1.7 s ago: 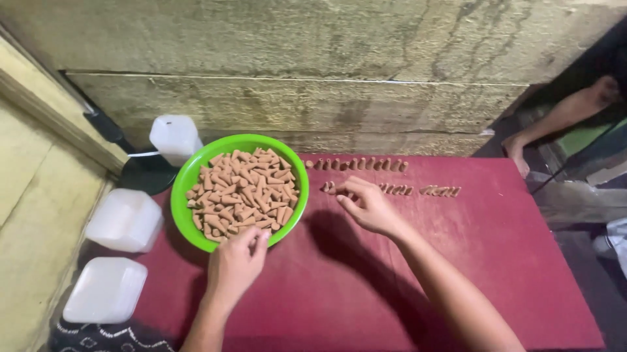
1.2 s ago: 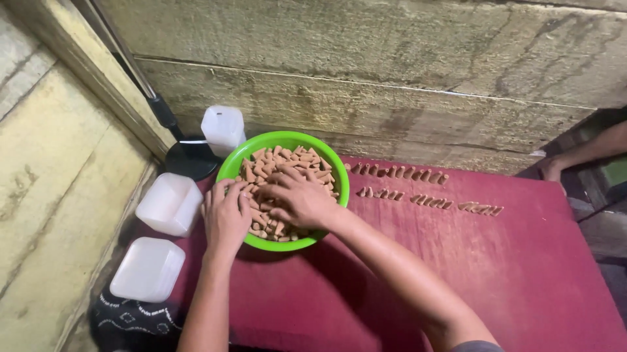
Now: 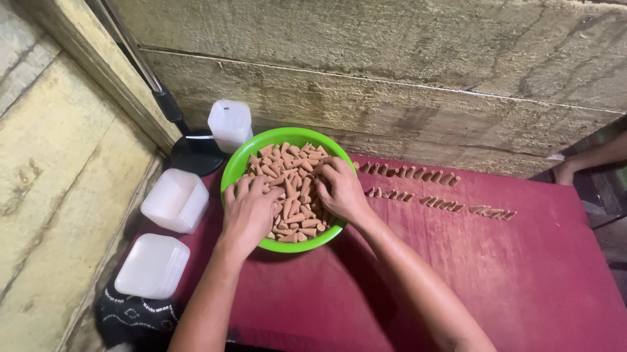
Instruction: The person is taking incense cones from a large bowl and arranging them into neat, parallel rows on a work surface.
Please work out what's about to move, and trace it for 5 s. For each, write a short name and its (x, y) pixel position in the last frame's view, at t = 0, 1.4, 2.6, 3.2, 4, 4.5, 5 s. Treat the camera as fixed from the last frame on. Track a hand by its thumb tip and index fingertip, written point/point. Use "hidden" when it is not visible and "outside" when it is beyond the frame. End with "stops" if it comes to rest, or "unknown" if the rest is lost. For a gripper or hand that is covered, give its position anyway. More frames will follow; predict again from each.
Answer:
brown incense cone: hidden (232, 174) (224, 177) (247, 176) (306, 181) (308, 187) (261, 182)
left hand: (273, 207)/(279, 195) (236, 177)/(235, 164) (234, 178)/(230, 169) (256, 177)/(258, 171) (320, 184)/(315, 175) (324, 193)/(316, 185) (272, 185)/(266, 168)
right hand: (317, 181)/(315, 176) (272, 193)/(271, 185) (256, 194)/(256, 192) (309, 178)/(304, 166) (337, 177)/(333, 163) (326, 188)/(324, 177) (309, 181)/(301, 168)

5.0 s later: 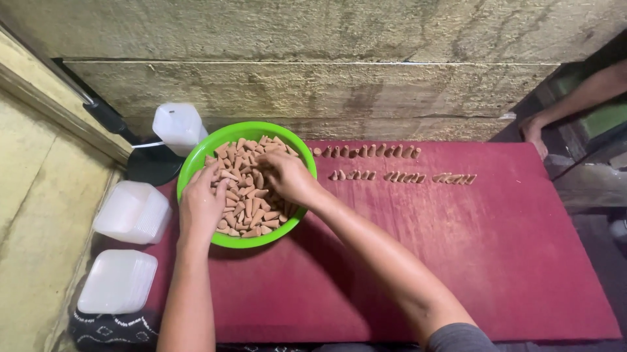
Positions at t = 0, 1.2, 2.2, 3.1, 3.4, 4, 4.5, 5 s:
brown incense cone: (217, 181) (210, 181) (253, 177) (336, 203) (333, 188) stops
brown incense cone: hidden hidden (299, 176) (366, 194) (352, 189) (341, 182) stops
left hand: (229, 182)/(219, 166) (218, 183)/(218, 174) (251, 177)/(252, 172) (341, 207)/(342, 201) (338, 191)/(336, 185) stops
right hand: (266, 172)/(255, 161) (284, 160)/(275, 156) (298, 186)/(296, 178) (365, 205)/(366, 199) (355, 194)/(354, 186) (345, 190)/(344, 185) (344, 193)/(342, 186) (342, 191)/(347, 188)

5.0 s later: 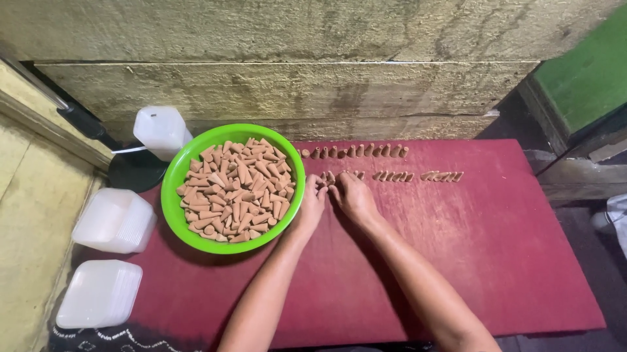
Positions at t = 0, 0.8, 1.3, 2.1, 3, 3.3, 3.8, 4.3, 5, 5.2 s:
left hand: (328, 189)/(323, 184) (327, 190)/(324, 185) (328, 190)/(323, 184) (327, 190)/(324, 184) (327, 190)/(322, 184) (325, 190)/(320, 184) (326, 190)/(319, 183) (312, 240)/(301, 207) (264, 184)/(268, 172) (260, 177)/(265, 166)
right hand: (333, 190)/(337, 187) (333, 192)/(336, 188) (332, 190)/(335, 186) (331, 191)/(334, 185) (331, 192)/(334, 185) (332, 191)/(334, 186) (333, 192)/(335, 186) (337, 187)/(341, 191) (284, 185)/(277, 179) (291, 184)/(284, 175)

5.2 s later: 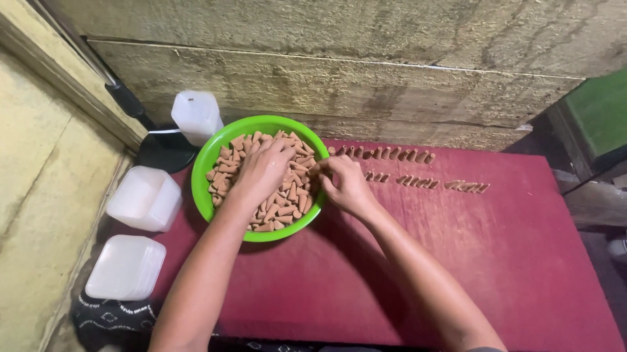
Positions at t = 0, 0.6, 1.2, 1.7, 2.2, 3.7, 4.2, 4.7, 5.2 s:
brown incense cone: hidden (328, 183) (374, 180) hidden hidden hidden (365, 182) stops
brown incense cone: (312, 171) (383, 203) (380, 180) (373, 179) hidden hidden (372, 183) stops
left hand: (289, 168)/(294, 158) (334, 193)/(338, 178) (372, 184)/(370, 183) (368, 178)/(368, 175) (365, 177)/(367, 175) (272, 198)/(270, 202) (283, 160)/(276, 153) (281, 149)/(279, 142) (285, 150)/(288, 143)
right hand: (320, 178)/(313, 169) (388, 205)/(388, 200) (385, 189)/(385, 184) (382, 188)/(380, 183) (379, 189)/(378, 186) (312, 166)/(312, 153) (308, 157)/(310, 149) stops

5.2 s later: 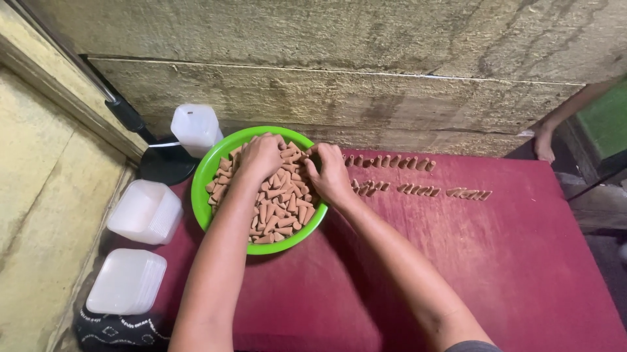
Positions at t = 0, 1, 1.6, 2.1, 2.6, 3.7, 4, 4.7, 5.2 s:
brown incense cone: hidden (297, 154) (296, 153) (283, 150) (274, 194) (379, 188) (380, 188) (379, 189) (375, 192)
brown incense cone: hidden (308, 152) (307, 152) (311, 151) (324, 194) (385, 186) stops
left hand: (281, 159)/(285, 152) (292, 160)/(298, 152) (299, 160)/(300, 153) (285, 159)/(289, 149) (273, 200)/(273, 191) (381, 195)/(378, 191) (382, 196)/(378, 192) (380, 196)/(378, 189) (355, 238)/(344, 243)
right hand: (308, 163)/(310, 155) (306, 163)/(309, 155) (306, 159)/(309, 153) (307, 159)/(310, 152) (324, 203)/(323, 195) (394, 197)/(393, 193) (391, 198)/(391, 195) (393, 200)/(391, 192) (379, 202)/(387, 210)

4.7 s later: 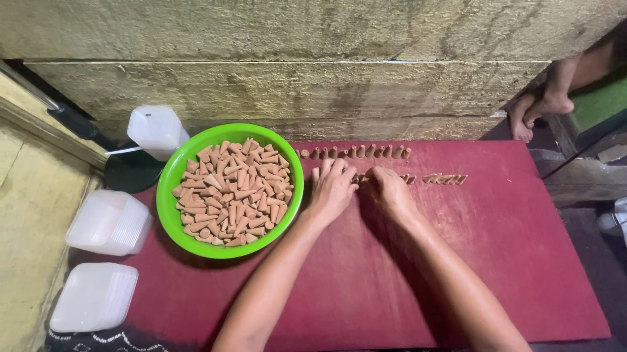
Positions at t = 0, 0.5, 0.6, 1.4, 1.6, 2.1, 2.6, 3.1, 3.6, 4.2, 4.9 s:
brown incense cone: hidden hidden hidden hidden hidden hidden (244, 226) (347, 225) (379, 181) stops
brown incense cone: hidden hidden hidden hidden hidden (260, 182) (303, 225) (407, 218) (388, 179) stops
left hand: (356, 188)/(353, 180) (329, 232)/(319, 238) (316, 241)/(310, 246) (218, 221)/(222, 217) (222, 220)/(223, 212) (240, 204)/(237, 198) (248, 230)/(248, 217) (351, 233)/(352, 228) (375, 191)/(375, 188) (376, 187)/(377, 185) (379, 187)/(377, 182)
right hand: (369, 190)/(367, 182) (354, 194)/(363, 202) (352, 193)/(351, 191) (264, 196)/(264, 188) (262, 193)/(263, 185) (264, 191)/(265, 181) (301, 234)/(298, 228) (400, 230)/(401, 226) (391, 193)/(390, 186) stops

